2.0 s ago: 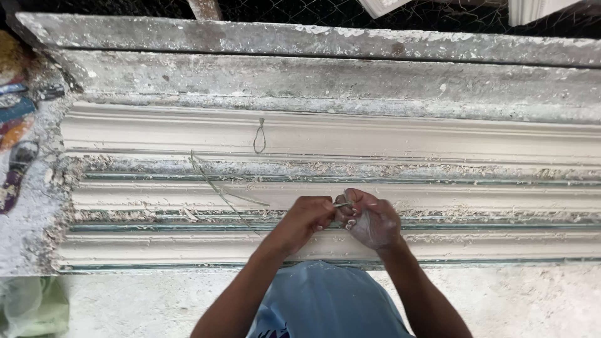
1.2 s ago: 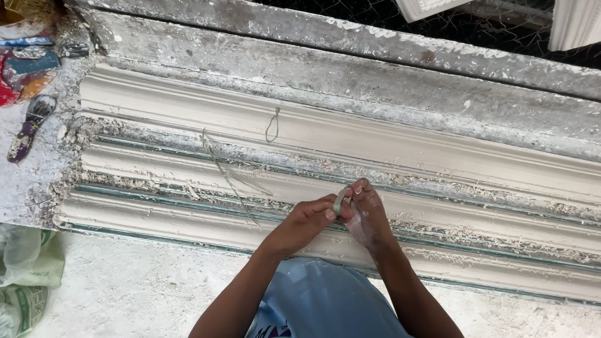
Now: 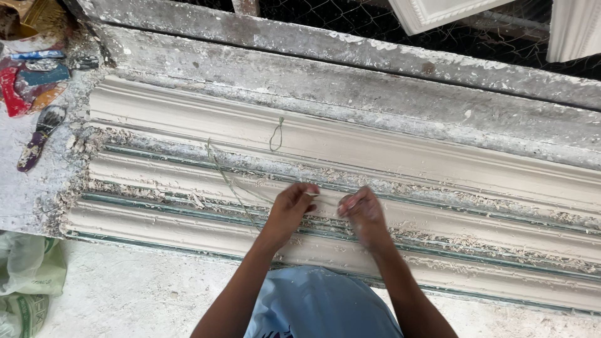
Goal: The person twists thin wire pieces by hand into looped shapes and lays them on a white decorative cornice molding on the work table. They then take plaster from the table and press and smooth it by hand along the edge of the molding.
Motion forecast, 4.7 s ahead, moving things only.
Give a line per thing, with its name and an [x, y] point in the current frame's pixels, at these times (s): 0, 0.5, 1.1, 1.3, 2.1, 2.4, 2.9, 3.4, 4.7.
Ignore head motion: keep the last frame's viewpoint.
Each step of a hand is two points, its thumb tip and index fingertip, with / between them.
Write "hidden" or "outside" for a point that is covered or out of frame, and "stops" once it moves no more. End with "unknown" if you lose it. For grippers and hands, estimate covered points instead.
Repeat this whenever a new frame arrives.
thin green wire piece: [324, 197] [329, 205] [329, 200] [329, 199] [273, 189] [275, 135] [274, 130] stops
thin green wire piece: [233, 191] [233, 191] [233, 191] [233, 191] [233, 191] [233, 191] [233, 191] [213, 191] [334, 190]
left hand: [312, 196]/[315, 191] [320, 204]/[315, 206] [311, 204]/[320, 208] [325, 213]/[326, 214] [277, 182]/[283, 184] [271, 141]/[276, 143] [240, 178]/[228, 181] [218, 202]/[219, 211] [330, 202]/[331, 212]
right hand: [348, 203]/[352, 204] [339, 205]/[345, 203] [344, 196]/[347, 198] [344, 196]/[349, 196] [328, 177]/[325, 171] [346, 184]/[341, 178] [349, 204]/[344, 199] [318, 202]/[312, 200] [343, 185]/[327, 185]

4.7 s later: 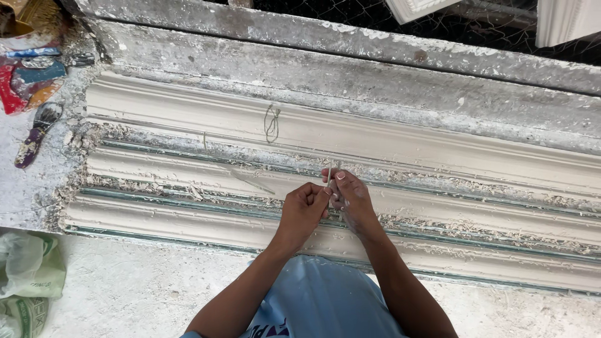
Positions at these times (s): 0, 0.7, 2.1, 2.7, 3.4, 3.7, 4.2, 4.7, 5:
thin green wire piece: [331, 177] [323, 194] [331, 168] [334, 206] [331, 196] [337, 194] [335, 185] [332, 185] [330, 185]
left hand: [328, 191]/[329, 200] [312, 204]/[322, 195] [326, 207]/[331, 194] [334, 219]/[341, 213] [325, 189]/[330, 189] [331, 192]/[334, 190] [330, 191]/[334, 187] [325, 185]/[330, 186] [328, 186]/[328, 187]
right hand: [340, 173]/[324, 174] [326, 201]/[325, 207] [332, 192]/[330, 195] [342, 215]/[335, 212] [334, 195]/[340, 191] [340, 196]/[347, 196] [339, 185]/[339, 181] [333, 193]/[333, 184] [335, 190]/[333, 185]

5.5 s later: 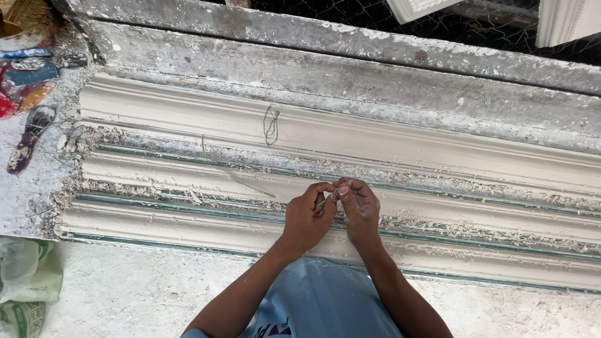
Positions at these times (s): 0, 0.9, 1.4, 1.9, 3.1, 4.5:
thin green wire piece: [330, 195] [346, 197] [335, 192] [348, 199] [338, 187] [259, 119]
left hand: [334, 197]/[333, 188] [338, 196]/[341, 203] [324, 191]/[331, 188] [336, 200]/[342, 200] [319, 184]/[324, 184] [257, 140]/[260, 141]
right hand: [343, 190]/[340, 187] [357, 189]/[353, 197] [354, 186]/[346, 187] [358, 196]/[361, 195] [357, 187]/[360, 190] [352, 183]/[345, 175]

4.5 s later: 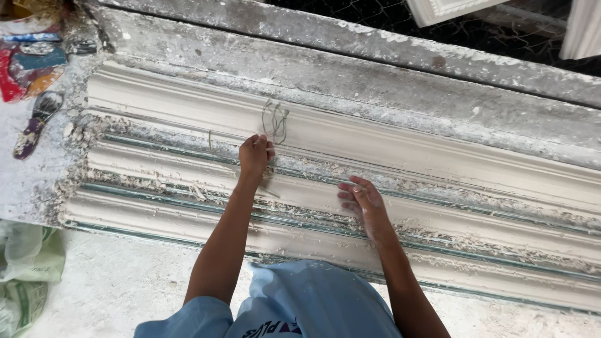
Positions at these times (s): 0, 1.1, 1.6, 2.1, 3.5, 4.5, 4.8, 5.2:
thin green wire piece: [235, 172] [323, 207] [316, 187] [300, 183] [284, 173] [279, 190] [271, 190] [276, 196]
left hand: [264, 136]/[266, 138] [328, 213]/[329, 207] [316, 196]/[317, 200] [295, 197]/[299, 182] [289, 209]/[290, 201] [286, 201]/[294, 196] [289, 181]/[293, 187] [293, 191]/[296, 190]
right hand: [357, 187]/[351, 178] [334, 186]/[323, 183] [332, 181]/[320, 179] [313, 190]/[308, 190] [304, 192]/[298, 191] [299, 193]/[303, 191] [294, 187]/[297, 186] [303, 199]/[313, 197]

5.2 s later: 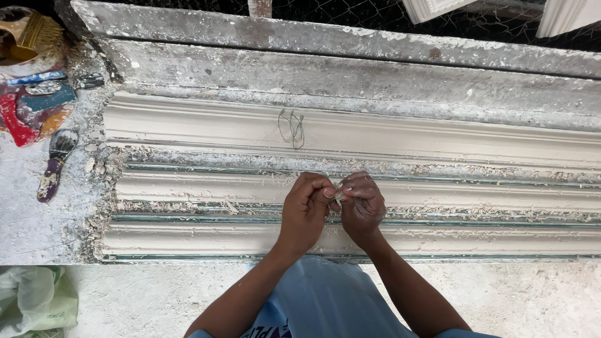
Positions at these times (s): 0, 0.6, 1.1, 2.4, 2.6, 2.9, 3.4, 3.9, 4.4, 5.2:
thin green wire piece: [337, 194] [332, 189] [324, 182] [323, 190] [332, 193] [320, 190] [337, 202] [329, 185] [276, 193] [274, 236]
left hand: [332, 189]/[333, 189] [325, 191]/[330, 190] [321, 185]/[323, 186] [316, 191]/[318, 197] [321, 195]/[317, 208] [317, 199]/[321, 195] [330, 218]/[337, 217] [301, 189]/[314, 188] [269, 201]/[268, 202] [261, 241]/[263, 233]
right hand: [339, 196]/[349, 192] [333, 185]/[334, 181] [326, 188]/[327, 182] [335, 187]/[328, 189] [352, 190]/[353, 201] [341, 186]/[334, 187] [355, 183]/[351, 184] [345, 180]/[351, 179] [291, 195]/[295, 192] [283, 226]/[283, 218]

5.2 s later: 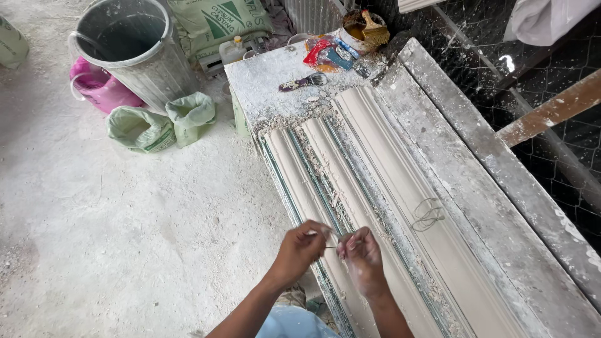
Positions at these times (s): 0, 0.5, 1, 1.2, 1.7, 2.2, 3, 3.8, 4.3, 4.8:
thin green wire piece: [427, 215] [427, 215] [427, 215] [427, 215] [427, 215] [427, 215] [427, 215] [427, 215] [432, 221] [434, 225]
thin green wire piece: [424, 207] [424, 207] [424, 207] [424, 207] [424, 207] [424, 207] [424, 207] [424, 207] [430, 215] [433, 219]
thin green wire piece: [332, 246] [353, 248] [330, 227] [354, 233] [383, 249] [397, 259] [406, 260] [405, 203] [415, 221] [417, 223]
left hand: [324, 237]/[330, 235] [340, 250]/[347, 256] [331, 206]/[327, 206] [343, 211]/[349, 220] [387, 236]/[391, 239] [391, 249]/[386, 257] [393, 246]/[394, 247] [398, 224]/[404, 221] [404, 247]/[408, 236] [406, 243]/[410, 238]
right hand: [344, 249]/[349, 247] [363, 242]/[369, 237] [342, 240]/[346, 240] [374, 249]/[378, 251] [385, 264]/[391, 266] [403, 263]/[409, 264] [421, 271]/[423, 273] [407, 303]/[404, 299] [412, 298]/[409, 294] [418, 289]/[418, 286]

